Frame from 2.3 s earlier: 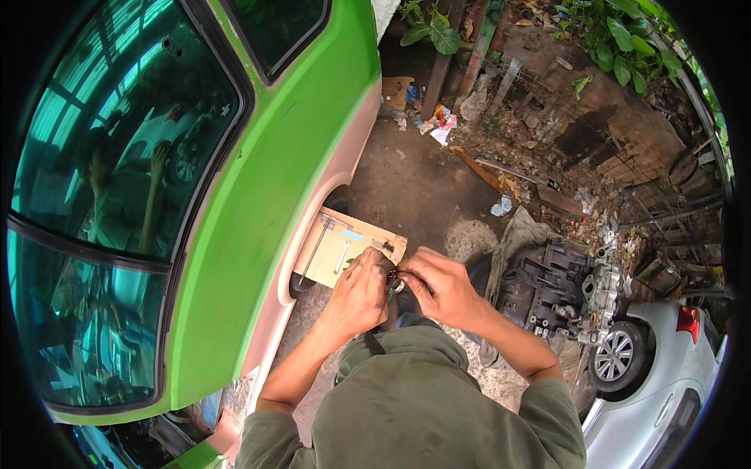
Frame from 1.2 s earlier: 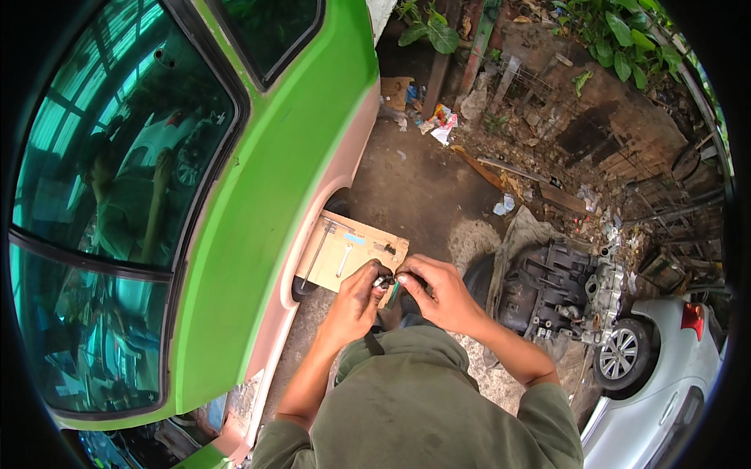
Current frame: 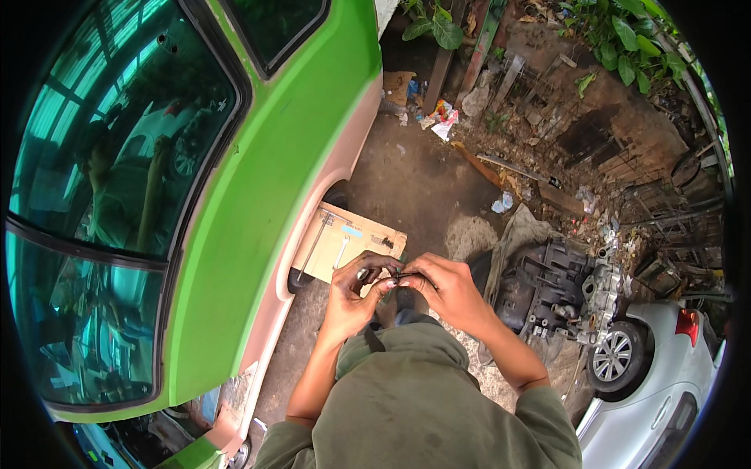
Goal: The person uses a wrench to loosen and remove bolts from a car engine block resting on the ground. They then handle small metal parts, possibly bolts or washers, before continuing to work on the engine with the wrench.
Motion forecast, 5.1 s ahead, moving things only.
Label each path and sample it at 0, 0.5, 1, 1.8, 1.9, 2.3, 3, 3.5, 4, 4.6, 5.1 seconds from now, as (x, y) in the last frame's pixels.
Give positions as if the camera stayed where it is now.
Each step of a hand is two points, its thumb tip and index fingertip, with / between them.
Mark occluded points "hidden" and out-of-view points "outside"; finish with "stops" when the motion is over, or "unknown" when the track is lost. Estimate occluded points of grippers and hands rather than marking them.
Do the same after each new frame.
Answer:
silver combination wrench: (363, 277) (356, 296) (364, 304) (376, 291) (378, 291) (375, 289) (369, 281) (366, 285) (350, 263) (362, 249) (367, 250)
small dark bolt: (395, 276) (395, 279) (402, 281) (414, 273) (415, 274) (417, 272) (416, 265) (405, 267) (380, 249) (375, 245) (374, 247)
left hand: (394, 281)/(394, 262) (393, 288)/(391, 272) (399, 291)/(396, 274) (408, 280)/(404, 272) (410, 279)/(407, 270) (408, 279)/(408, 265) (412, 271)/(405, 264) (402, 272)/(399, 260) (378, 258)/(373, 247) (375, 249)/(372, 245) (374, 251)/(372, 244)
right hand: (406, 281)/(408, 272) (407, 277)/(407, 277) (413, 282)/(411, 274) (422, 282)/(425, 272) (424, 280)/(427, 271) (438, 242)/(439, 244) (423, 274)/(428, 264) (416, 264)/(414, 262) (421, 219)/(421, 234) (400, 251)/(397, 259) (404, 254)/(401, 262)

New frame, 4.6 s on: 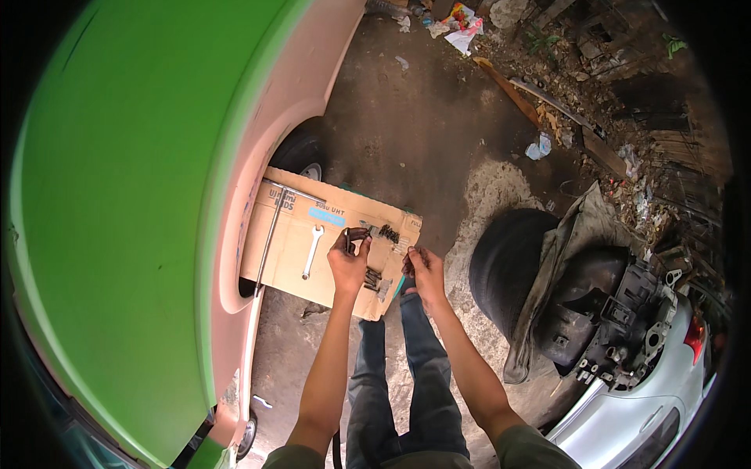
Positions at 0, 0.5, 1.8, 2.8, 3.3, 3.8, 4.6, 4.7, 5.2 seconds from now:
silver combination wrench: (347, 240) (355, 239) (493, 399) (608, 270) (579, 244) (575, 239) (567, 247) (568, 247) (569, 237)
left hand: (368, 239)/(363, 233) (366, 240)/(363, 228) (502, 405)/(503, 395) (613, 279)/(621, 268) (585, 245)/(588, 244) (583, 240)/(583, 242) (581, 248)/(577, 249) stops
right hand: (410, 247)/(404, 258) (417, 250)/(411, 260) (544, 395)/(526, 400) (643, 276)/(635, 275) (624, 259)/(619, 255) stops

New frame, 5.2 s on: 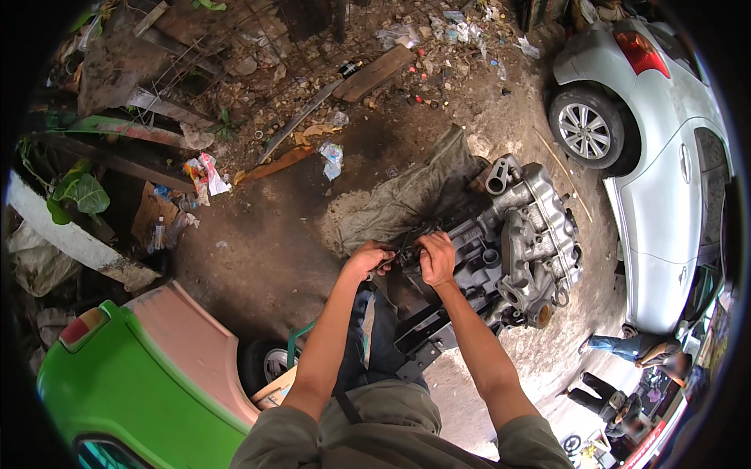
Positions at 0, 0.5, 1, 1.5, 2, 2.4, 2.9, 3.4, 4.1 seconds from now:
silver combination wrench: (374, 271) (376, 273) (378, 280) (374, 275) (378, 276) (380, 275) (387, 280) (389, 277) (389, 283)
left hand: (394, 254)/(397, 251) (394, 257)/(397, 253) (392, 265)/(395, 259) (390, 259)/(397, 252) (392, 258)/(396, 257) (392, 256)/(396, 257) (398, 265)/(401, 263) (396, 260)/(402, 259) (394, 270)/(394, 273)

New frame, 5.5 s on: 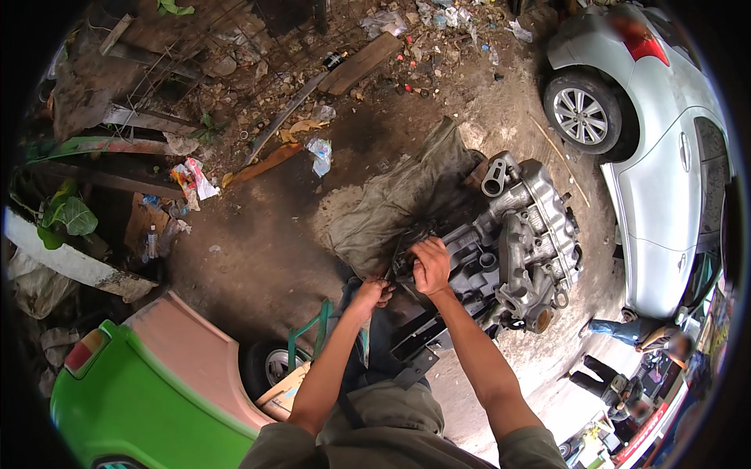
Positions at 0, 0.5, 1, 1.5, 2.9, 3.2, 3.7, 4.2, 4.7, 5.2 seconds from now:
silver combination wrench: (388, 271) (389, 277) (379, 272) (386, 217) (383, 279) (386, 278) (385, 276) (384, 244) (383, 256) (382, 278)
left hand: (384, 282)/(388, 262) (392, 273)/(396, 262) (386, 261)/(382, 263) (379, 221)/(384, 223) (387, 272)/(388, 266) (388, 271)/(388, 265) (390, 266)/(391, 264) (381, 244)/(383, 243) (383, 262)/(387, 250) (387, 269)/(393, 256)

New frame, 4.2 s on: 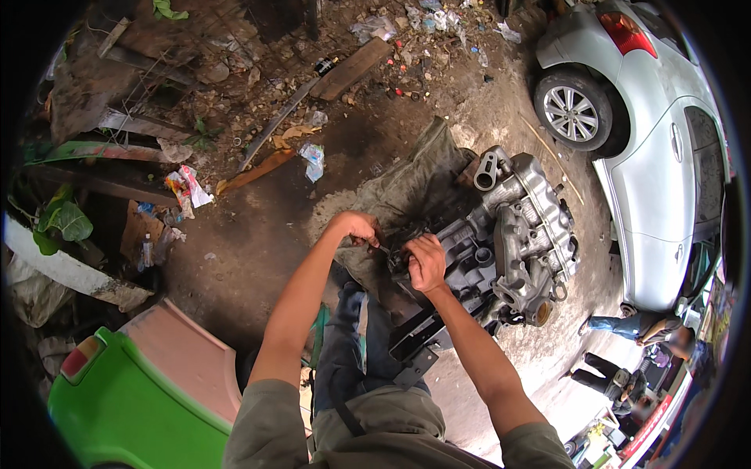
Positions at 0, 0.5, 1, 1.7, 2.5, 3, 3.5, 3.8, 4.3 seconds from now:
silver combination wrench: (379, 245) (378, 257) (378, 279) (378, 273) (374, 268) (372, 236) (371, 239) (358, 257) (370, 270)
left hand: (376, 245)/(378, 244) (378, 263)/(382, 251) (383, 269)/(388, 257) (382, 257)/(387, 255) (384, 264)/(386, 259) (385, 251)/(384, 242) (383, 247)/(384, 243) (379, 258)/(373, 253) (384, 263)/(381, 255)

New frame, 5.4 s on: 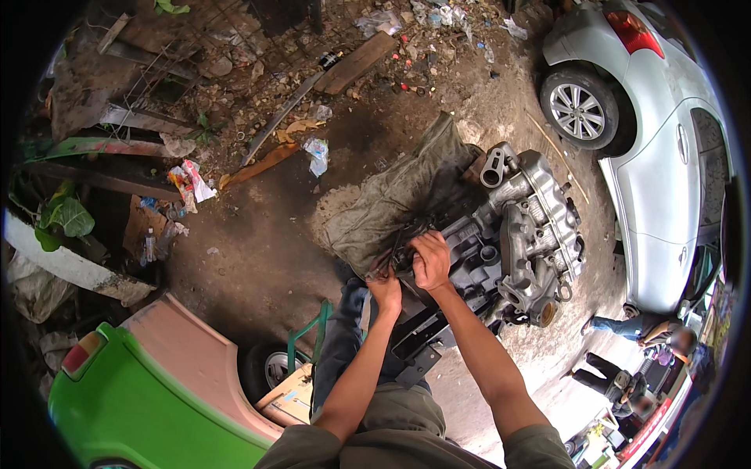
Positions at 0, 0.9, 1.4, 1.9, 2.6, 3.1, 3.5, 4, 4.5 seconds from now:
silver combination wrench: (380, 267) (374, 231) (377, 264) (379, 272) (381, 239) (370, 254) (380, 273) stops
left hand: (392, 262)/(390, 252) (390, 237)/(388, 236) (386, 255)/(382, 253) (386, 264)/(384, 257) (390, 230)/(389, 239) (377, 245)/(377, 250) (385, 263)/(384, 259) stops

